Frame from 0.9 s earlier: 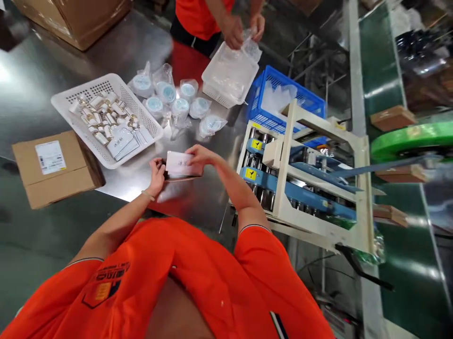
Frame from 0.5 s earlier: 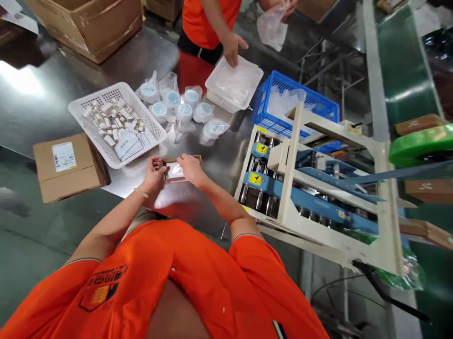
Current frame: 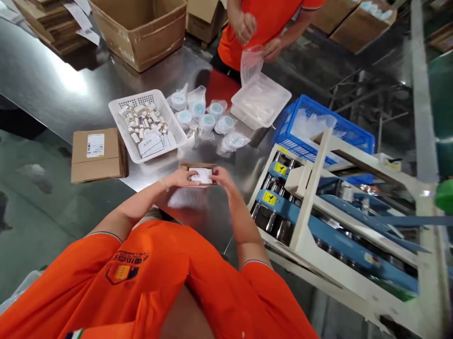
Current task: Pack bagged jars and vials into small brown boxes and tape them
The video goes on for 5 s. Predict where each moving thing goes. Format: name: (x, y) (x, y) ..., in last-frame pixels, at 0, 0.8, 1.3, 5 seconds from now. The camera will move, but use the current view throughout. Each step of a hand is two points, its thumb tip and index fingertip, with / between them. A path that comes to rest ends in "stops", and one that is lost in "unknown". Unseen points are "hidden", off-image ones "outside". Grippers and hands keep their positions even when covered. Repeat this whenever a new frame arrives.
small brown cardboard box: (199, 175) (195, 176) (274, 178) hidden
left hand: (195, 181)/(193, 175) (200, 184)/(192, 167) (275, 185)/(270, 169) unknown
right hand: (211, 175)/(209, 174) (200, 188)/(203, 167) (230, 197)/(231, 196) (240, 138)/(239, 141)

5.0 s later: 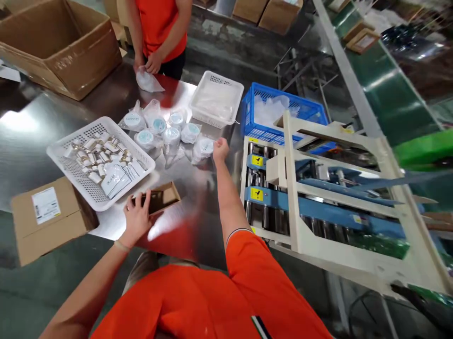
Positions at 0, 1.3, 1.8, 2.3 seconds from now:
small brown cardboard box: hidden (170, 204) (174, 193) (168, 195)
bagged jar with blue lid: (203, 149) (170, 194) hidden hidden
right hand: (210, 146)/(211, 148) (169, 204)/(165, 188) (148, 163)/(148, 167) (118, 150)/(113, 143)

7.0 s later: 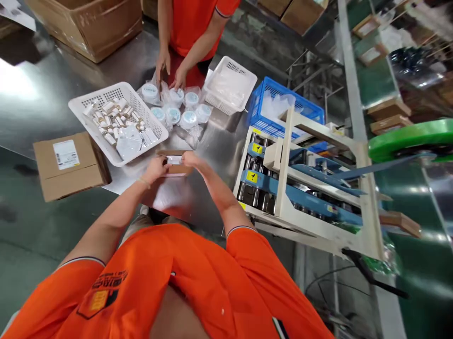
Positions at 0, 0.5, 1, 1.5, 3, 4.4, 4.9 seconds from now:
small brown cardboard box: (174, 163) (173, 164) (242, 154) (272, 162) hidden hidden hidden
small brown cardboard box: (67, 165) (67, 165) (67, 165) (67, 165) (180, 187) (189, 167) (177, 164)
left hand: (170, 166)/(166, 162) (178, 172)/(167, 157) (236, 162)/(230, 150) (232, 165)/(236, 152) unknown
right hand: (175, 154)/(179, 154) (176, 178)/(174, 156) (216, 184)/(216, 183) (218, 185)/(218, 185) (193, 184)/(188, 180) (186, 175)/(192, 159) unknown

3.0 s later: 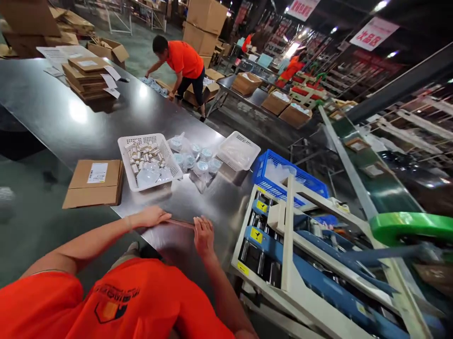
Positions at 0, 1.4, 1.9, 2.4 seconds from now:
small brown cardboard box: (181, 224) (194, 206) (185, 201) (192, 202)
right hand: (195, 225)/(190, 220) (189, 213)/(199, 200) unknown

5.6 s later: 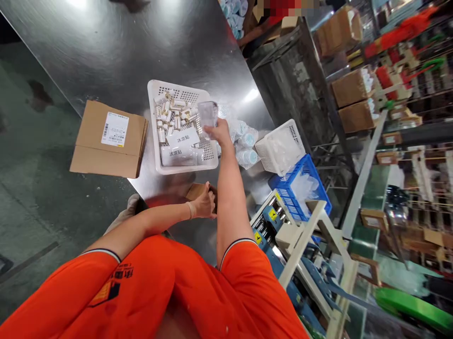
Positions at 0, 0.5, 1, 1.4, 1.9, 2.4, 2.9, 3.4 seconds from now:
small brown cardboard box: hidden (206, 198) (210, 200) (213, 199) (210, 198) (208, 196) (214, 198) (274, 223)
flat white printed sachet: (207, 115) (208, 155) (209, 194) (213, 192) (210, 198) hidden hidden hidden

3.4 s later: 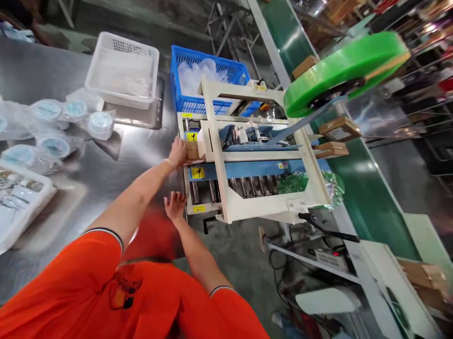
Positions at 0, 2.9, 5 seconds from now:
small brown cardboard box: hidden (106, 235) (82, 227)
bagged jar with blue lid: (100, 123) (100, 123) (98, 210)
left hand: (200, 154)/(187, 143) (97, 236)/(95, 230) (93, 225)/(69, 204)

